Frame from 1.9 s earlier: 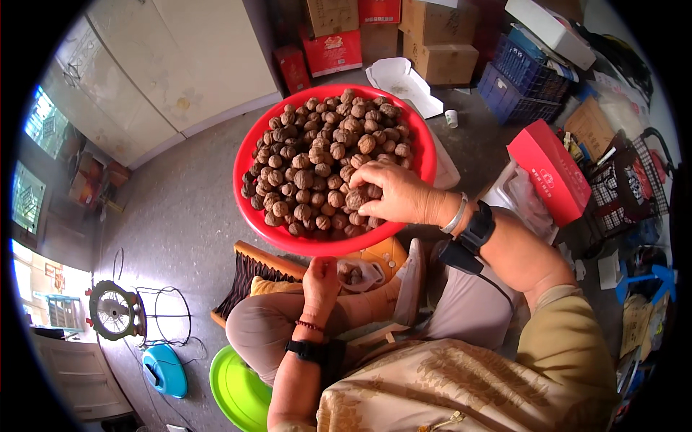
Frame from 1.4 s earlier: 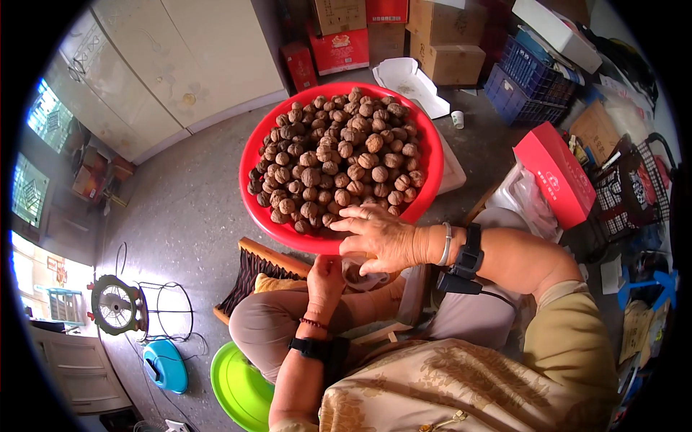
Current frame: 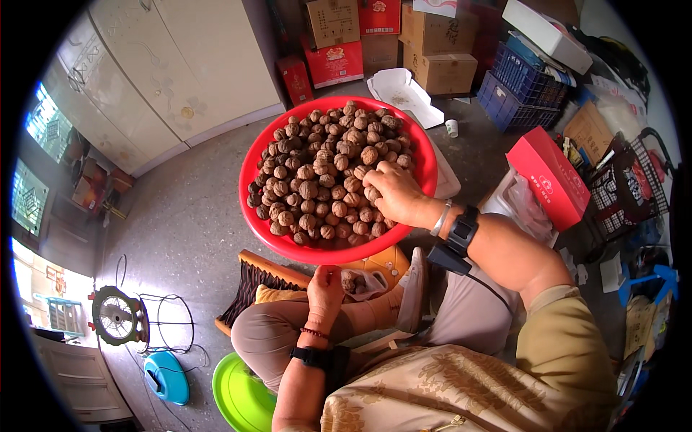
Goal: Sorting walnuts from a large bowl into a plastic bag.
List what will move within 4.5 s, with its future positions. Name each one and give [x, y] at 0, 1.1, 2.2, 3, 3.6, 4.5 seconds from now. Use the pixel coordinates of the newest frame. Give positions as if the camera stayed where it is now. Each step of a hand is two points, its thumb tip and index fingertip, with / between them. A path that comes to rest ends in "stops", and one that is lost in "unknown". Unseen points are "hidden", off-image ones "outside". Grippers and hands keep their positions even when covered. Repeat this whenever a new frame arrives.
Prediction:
brown walnut: [372, 193] [353, 255] hidden hidden hidden hidden
brown walnut: hidden hidden [339, 208] [346, 214] [347, 238] hidden
right hand: [381, 195]/[372, 183] [362, 259]/[350, 251] [342, 215]/[345, 204] [349, 219]/[337, 203] [350, 247]/[342, 232] [361, 207]/[353, 199]

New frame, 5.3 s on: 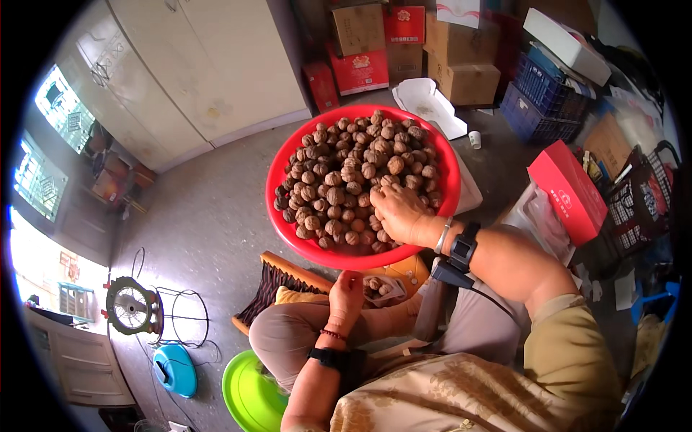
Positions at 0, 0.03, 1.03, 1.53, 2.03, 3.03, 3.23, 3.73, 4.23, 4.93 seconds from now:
right hand: [383, 211]/[378, 203] [383, 212]/[379, 203] [377, 256]/[373, 247] [374, 244]/[376, 233] [367, 185]/[364, 155] [303, 225]/[298, 201] [297, 223]/[297, 210] [323, 218]/[323, 211] [355, 231]/[353, 221] [275, 213]/[279, 191]

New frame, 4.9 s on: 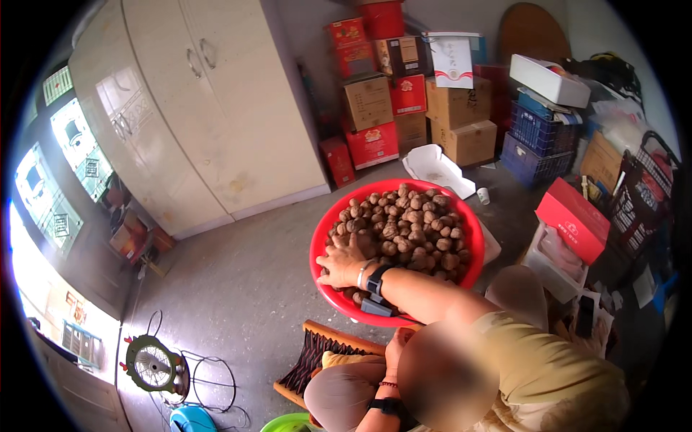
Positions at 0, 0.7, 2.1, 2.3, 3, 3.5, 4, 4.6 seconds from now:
right hand: [321, 282]/[322, 261] [363, 284]/[359, 273] [414, 237]/[418, 239] [404, 243]/[409, 241] [349, 251]/[353, 237] [376, 271]/[378, 262] [402, 281]/[402, 270] [407, 258]/[405, 251]

